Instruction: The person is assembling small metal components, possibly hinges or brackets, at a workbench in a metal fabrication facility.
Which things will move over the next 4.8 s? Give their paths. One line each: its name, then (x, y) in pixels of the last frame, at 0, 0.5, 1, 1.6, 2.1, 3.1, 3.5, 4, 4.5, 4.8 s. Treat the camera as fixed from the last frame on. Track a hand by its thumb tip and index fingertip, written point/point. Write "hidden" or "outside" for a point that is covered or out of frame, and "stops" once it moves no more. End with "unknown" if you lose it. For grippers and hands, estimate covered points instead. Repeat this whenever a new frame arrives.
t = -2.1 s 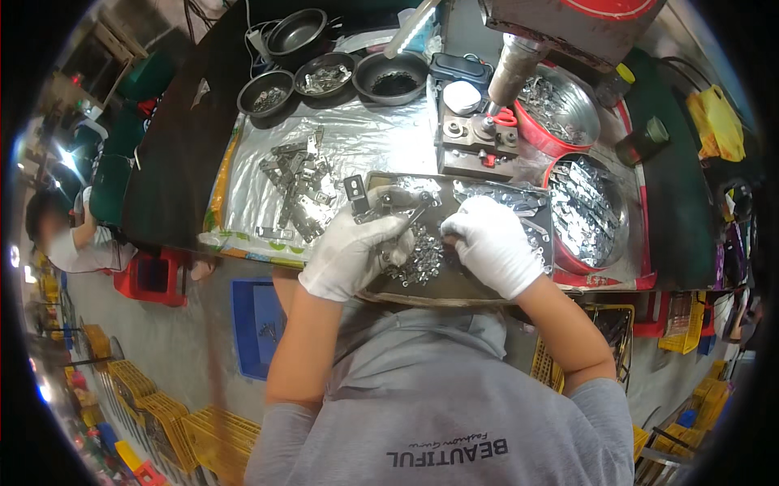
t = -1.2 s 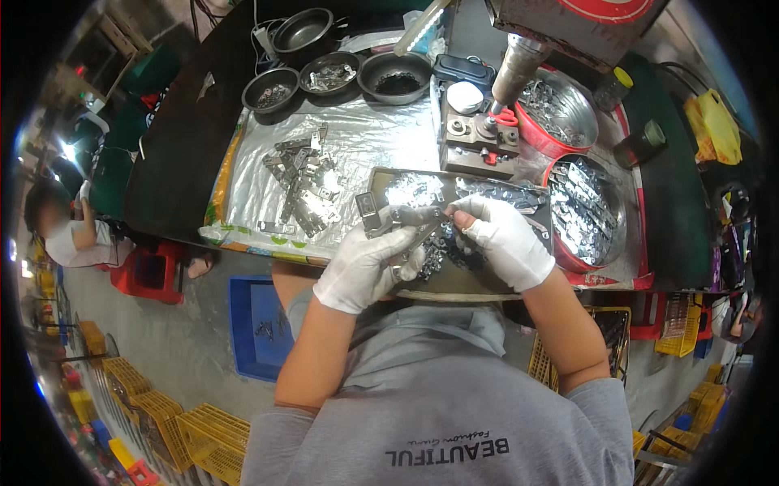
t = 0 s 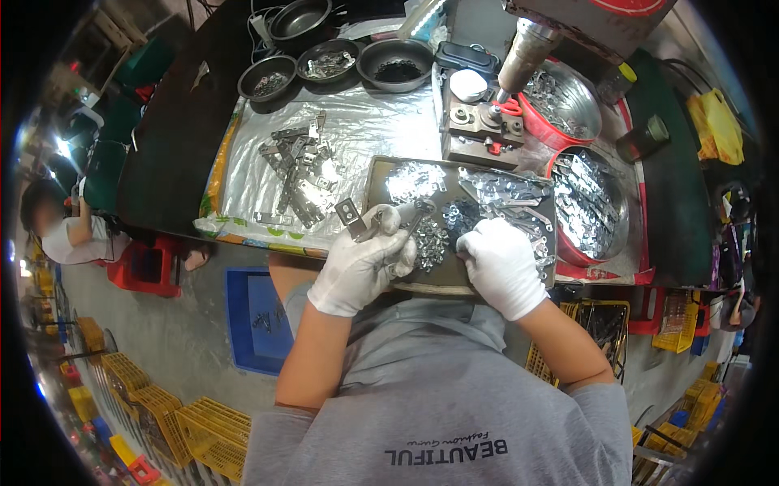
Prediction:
metal hinge bracket assembly: (357, 226) (387, 235) (392, 236) (399, 231) (400, 224) (418, 202) (415, 198) (452, 141) (463, 135) (463, 136)
long flat metal strip: hidden hidden hidden hidden (591, 201) (500, 191) (475, 203) (477, 154) (474, 141) (474, 141)
left hand: (400, 233)/(385, 229) (430, 246)/(439, 221) (437, 250)/(444, 229) (431, 242)/(435, 223) (436, 237)/(419, 227) (459, 206)/(463, 183) (457, 217)/(466, 191) (466, 164)/(454, 124) (449, 112)/(457, 109) (454, 107)/(465, 105)
right hand: (467, 254)/(467, 251) (468, 227)/(470, 217) (468, 222)/(476, 202) (486, 229)/(488, 213) (595, 207)/(599, 201) (507, 202)/(493, 203) (487, 205)/(480, 204) (483, 144)/(472, 155) (484, 121)/(473, 130) (486, 118)/(475, 127)

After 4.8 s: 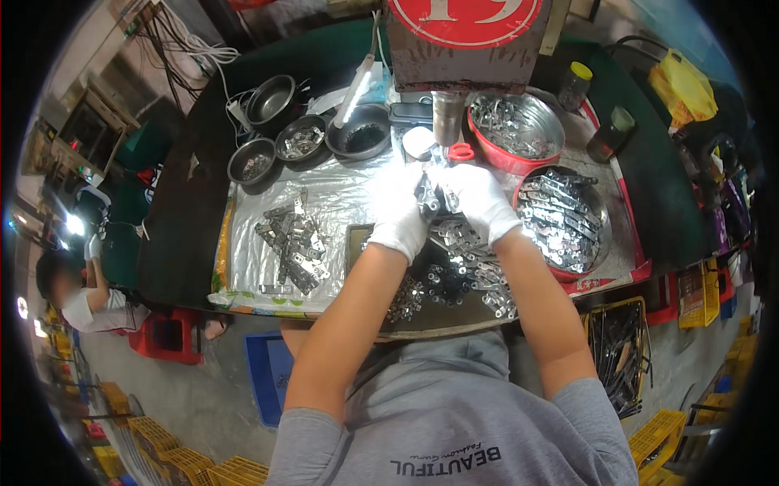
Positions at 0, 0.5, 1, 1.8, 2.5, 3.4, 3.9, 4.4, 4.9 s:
metal hinge bracket assembly: (424, 191) (425, 192) (398, 204) (278, 286) hidden hidden hidden hidden hidden
long flat metal strip: (435, 193) (435, 193) (418, 216) hidden hidden hidden hidden hidden hidden
metal hinge bracket assembly: hidden hidden hidden hidden (275, 259) (400, 259) (408, 261) (411, 267) (416, 270)
left hand: (412, 165)/(422, 160) (417, 166)/(425, 163) (397, 214)/(398, 190) (274, 294)/(272, 283) (293, 260)/(284, 247) (402, 283)/(394, 252) (407, 288)/(399, 256) (409, 293)/(404, 266) (413, 297)/(406, 266)
right hand: (439, 170)/(432, 181) (441, 170)/(433, 175) (428, 206)/(427, 215) (446, 258)/(445, 248) (421, 274)/(421, 270) (405, 275)/(395, 264) (411, 279)/(406, 248) (419, 287)/(400, 240) (422, 292)/(405, 239)

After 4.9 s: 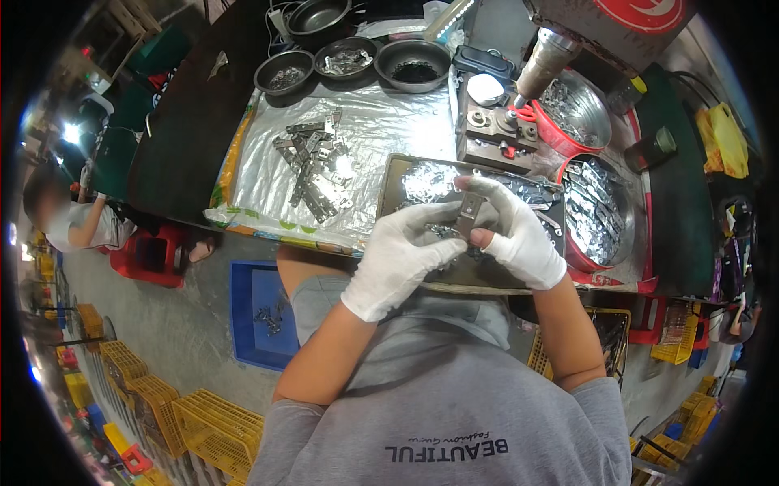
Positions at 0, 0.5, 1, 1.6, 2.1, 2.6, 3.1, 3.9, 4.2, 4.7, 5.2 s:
metal hinge bracket assembly: (467, 216) (417, 187) (424, 181) (424, 174) (409, 181) (417, 191) (430, 200) (468, 218) (463, 218) (449, 208) (442, 208)
left hand: (460, 245)/(454, 211) (431, 211)/(412, 175) (436, 207)/(422, 173) (439, 196)/(430, 168) (431, 200)/(407, 176) (437, 211)/(411, 183) (445, 226)/(426, 193) (470, 256)/(462, 216) (466, 249)/(455, 211) (459, 234)/(446, 203) (455, 233)/(437, 200)
right hand: (471, 242)/(461, 180) (469, 236)/(466, 232) (470, 227)/(475, 218) (449, 241)/(456, 205) (484, 232)/(486, 220) (476, 259)/(478, 255) (480, 247)/(483, 242) (474, 244)/(477, 232) (479, 251)/(483, 238) (470, 263)/(472, 251) (459, 263)/(463, 254)

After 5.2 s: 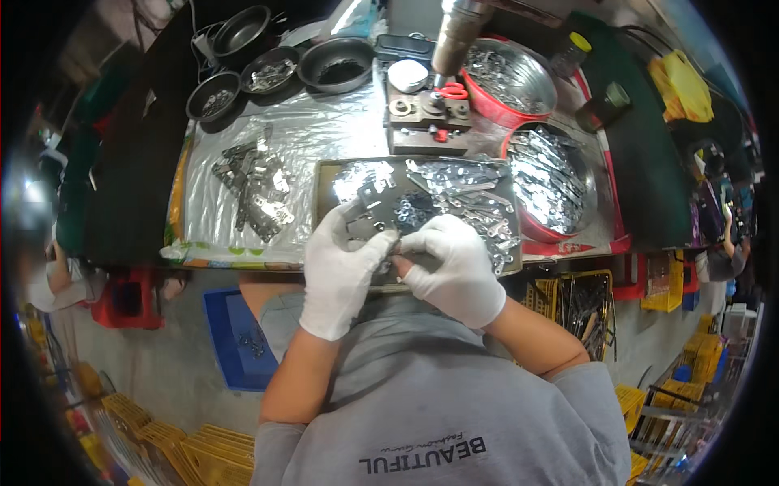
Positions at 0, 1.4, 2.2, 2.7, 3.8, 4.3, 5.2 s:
metal hinge bracket assembly: (375, 208) (411, 216) (388, 211) (390, 209) (400, 195) (437, 138) (434, 104)
slim metal link arm: hidden hidden hidden (475, 188) (422, 244) (461, 160) (460, 116)
left hand: (392, 232)/(371, 200) (422, 251)/(406, 215) (401, 237)/(384, 203) (400, 235)/(383, 203) (402, 220)/(395, 191) (441, 159)/(425, 124) (442, 104)/(434, 91)
right hand: (403, 262)/(405, 251) (440, 228)/(434, 214) (490, 189)/(492, 180) (482, 188)/(481, 180) (465, 250)/(447, 246) (456, 145)/(457, 155) (455, 105)/(450, 106)

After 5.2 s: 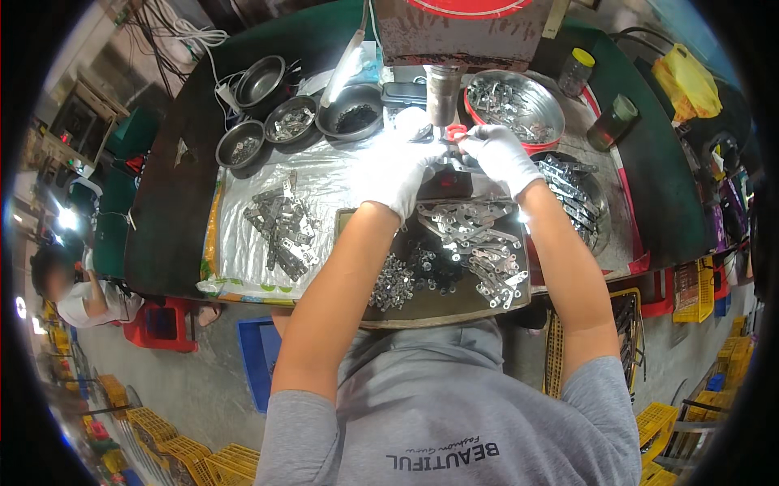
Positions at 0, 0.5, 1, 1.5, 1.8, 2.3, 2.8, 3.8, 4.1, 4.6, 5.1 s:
metal hinge bracket assembly: (438, 148) (435, 148) (435, 135) (435, 137) (431, 172) (309, 226) (326, 227) (347, 238) (348, 239) (318, 240) (311, 242)
slim metal link arm: (464, 158) (459, 162) (470, 140) (469, 142) (443, 168) (381, 230) (404, 236) (424, 241) (424, 240) (394, 238) hidden
left hand: (443, 150)/(435, 137) (432, 133)/(433, 124) (427, 130)/(430, 133) (428, 129)/(431, 129) (440, 177)/(441, 172) (324, 221)/(337, 214) (342, 229)/(338, 211) (365, 236)/(355, 216) (366, 236)/(356, 217) (334, 233)/(326, 218) (335, 242)/(321, 224)
right hand: (460, 146)/(456, 148) (457, 161)/(461, 167) (464, 143)/(467, 148) (470, 146)/(471, 149) (490, 211)/(494, 211) (427, 271)/(424, 271) (427, 266)/(429, 264) (410, 252)/(406, 258) (409, 256)/(403, 252) (425, 280)/(423, 274) (428, 273)/(427, 269)

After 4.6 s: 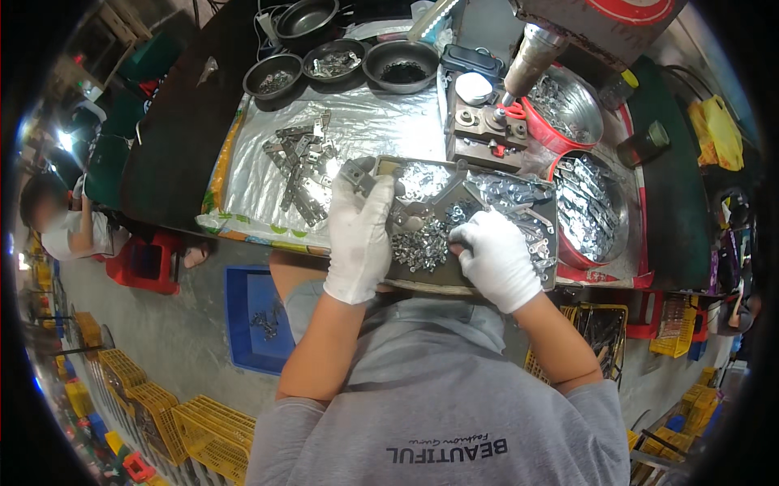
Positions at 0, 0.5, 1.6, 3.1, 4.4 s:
metal hinge bracket assembly: (362, 181) (353, 181) (411, 205) (406, 211) (417, 217)
left hand: (384, 175)/(372, 160) (384, 185)/(366, 165) (435, 226)/(430, 191) (424, 226)/(416, 195) (434, 237)/(431, 205)
right hand: (458, 247)/(457, 240) (463, 240)/(463, 235) (461, 237)/(455, 201) (452, 235)/(451, 223) (445, 243)/(451, 227)

